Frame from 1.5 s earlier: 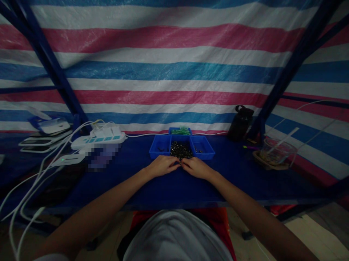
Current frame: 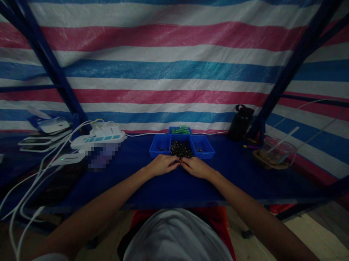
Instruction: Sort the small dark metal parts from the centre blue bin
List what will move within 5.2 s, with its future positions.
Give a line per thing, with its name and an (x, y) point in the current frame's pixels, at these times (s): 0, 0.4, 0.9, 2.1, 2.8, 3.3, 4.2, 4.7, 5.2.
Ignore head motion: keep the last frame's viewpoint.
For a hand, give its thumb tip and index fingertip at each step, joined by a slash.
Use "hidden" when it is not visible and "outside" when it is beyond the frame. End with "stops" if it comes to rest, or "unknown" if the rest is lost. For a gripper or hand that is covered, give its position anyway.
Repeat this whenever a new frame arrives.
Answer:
small dark metal part: (180, 161) (180, 161) (180, 162) (180, 162) (180, 162) (179, 162) (192, 147) (198, 145) hidden
right hand: (181, 165)/(181, 166) (182, 165)/(181, 166) (182, 166)/(183, 168) (182, 166)/(182, 167) (181, 166)/(181, 167) (181, 165)/(181, 165) (193, 148)/(193, 148) (199, 146)/(200, 149) (198, 146)/(198, 145)

